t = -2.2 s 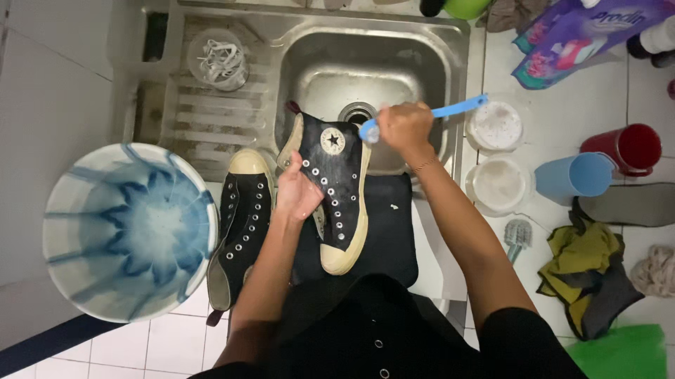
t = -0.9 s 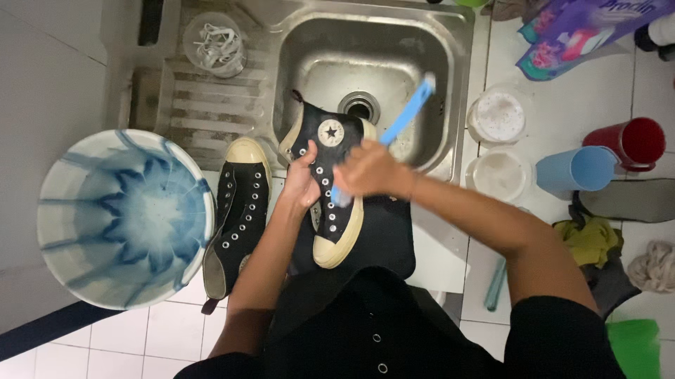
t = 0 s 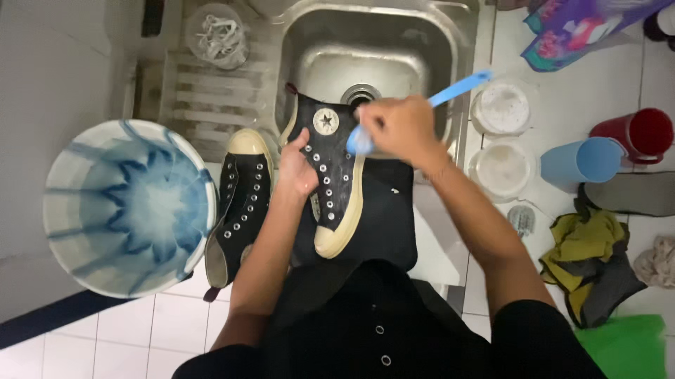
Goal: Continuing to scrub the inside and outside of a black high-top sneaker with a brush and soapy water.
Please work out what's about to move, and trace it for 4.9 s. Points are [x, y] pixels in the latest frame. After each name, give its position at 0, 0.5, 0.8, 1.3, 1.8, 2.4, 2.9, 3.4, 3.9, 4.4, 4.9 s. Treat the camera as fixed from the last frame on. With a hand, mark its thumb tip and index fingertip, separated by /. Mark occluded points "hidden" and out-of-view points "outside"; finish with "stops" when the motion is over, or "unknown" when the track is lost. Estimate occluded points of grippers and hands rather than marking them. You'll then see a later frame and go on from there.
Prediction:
black high-top sneaker: [332, 168] [336, 164] [347, 168] [369, 166] [374, 159] [375, 165] [363, 171] [371, 176] [358, 172] [358, 186] [355, 174]
blue long-handled scrub brush: [420, 107] [382, 153] [543, 133] [553, 118] [556, 156] [426, 233] [420, 224] [400, 204] [406, 253] [446, 198] [450, 228]
left hand: [310, 127]/[330, 132] [319, 126]/[336, 134] [327, 95]/[339, 113] [371, 112]/[367, 109] [349, 175]/[360, 166] [349, 145]/[375, 158] [305, 149]/[367, 155] [280, 152]/[342, 176] [292, 146]/[333, 171] [327, 158]/[344, 154] [314, 156]/[341, 156]
right hand: [358, 118]/[374, 139] [332, 167]/[337, 169] [500, 105]/[496, 109] [501, 100]/[506, 102] [514, 120]/[512, 106] [383, 204]/[392, 180] [375, 192]/[390, 167] [343, 191]/[343, 157] [354, 235]/[349, 206] [389, 174]/[404, 146] [398, 199]/[408, 170]

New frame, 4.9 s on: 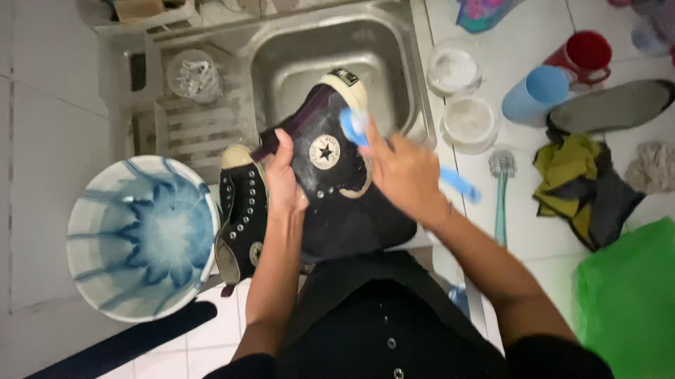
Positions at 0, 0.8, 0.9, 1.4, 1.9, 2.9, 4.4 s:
black high-top sneaker: [322, 142] [330, 131] [332, 137] [322, 125] [328, 132] [318, 127] [326, 121]
blue long-handled scrub brush: [409, 159] [388, 155] [413, 108] [377, 180] [384, 114] [359, 162] [363, 177]
left hand: [282, 131]/[307, 133] [269, 131]/[319, 126] [273, 137]/[319, 115] [250, 139]/[290, 134] [260, 130]/[293, 106] [244, 138]/[287, 134] [299, 133]/[298, 121]
right hand: [360, 148]/[359, 119] [342, 153]/[344, 137] [356, 120]/[367, 115] [327, 181]/[314, 153] [344, 121]/[345, 100] [322, 151]/[329, 136] [327, 179]/[326, 152]

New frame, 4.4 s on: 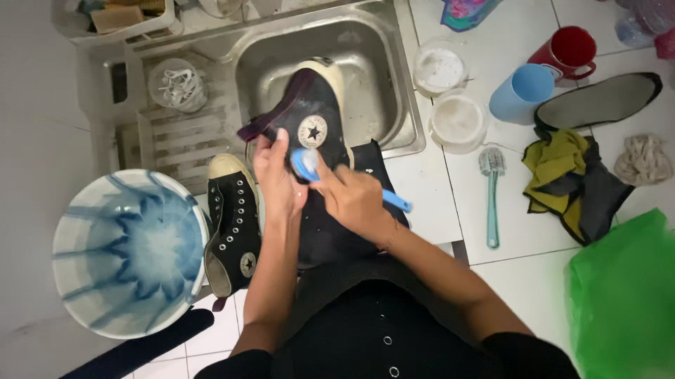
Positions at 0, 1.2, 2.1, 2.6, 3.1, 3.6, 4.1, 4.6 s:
black high-top sneaker: [311, 124] [332, 153] [328, 165] [336, 166] [338, 171] [338, 165] [338, 170] [331, 168]
blue long-handled scrub brush: [351, 182] [469, 132] [487, 94] [475, 106] [427, 240] [379, 248] [413, 245] [408, 221]
left hand: [283, 138]/[282, 126] [323, 150]/[321, 139] [317, 196]/[320, 188] [385, 212]/[365, 187] [366, 201]/[365, 201] [343, 180]/[368, 190] [344, 168]/[373, 180] [335, 167]/[354, 178]
right hand: [314, 185]/[311, 158] [442, 118]/[445, 113] [447, 77]/[442, 68] [459, 84]/[461, 65] [396, 219]/[397, 207] [361, 236]/[364, 217] [382, 234]/[382, 217] [374, 225]/[374, 220]

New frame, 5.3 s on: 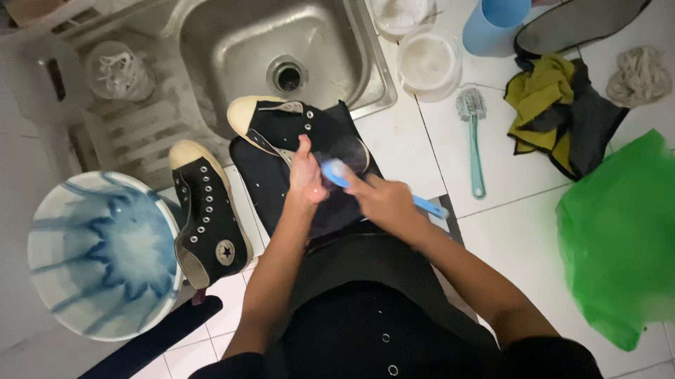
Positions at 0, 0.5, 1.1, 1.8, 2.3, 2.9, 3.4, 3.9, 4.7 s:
black high-top sneaker: [302, 139] [301, 137] [304, 134] [302, 136] [301, 138] [302, 136] [295, 134] [296, 128] [290, 103]
blue long-handled scrub brush: [385, 191] [376, 188] [389, 181] [388, 202] [381, 202] [382, 190] [383, 157] [444, 63] outside
left hand: [301, 137]/[332, 152] [301, 133]/[327, 149] [299, 133]/[334, 142] [301, 129]/[336, 138] [302, 125]/[333, 133] [291, 134]/[333, 140] [276, 139]/[328, 135] [339, 151]/[338, 136] [245, 29]/[241, 45]
right hand: [349, 190]/[339, 171] [338, 185]/[330, 159] [374, 171]/[378, 149] [372, 185]/[375, 168] [364, 184]/[373, 166] [341, 179]/[336, 157] [346, 167]/[332, 152] [406, 53]/[396, 50] [412, 7]/[416, 9]

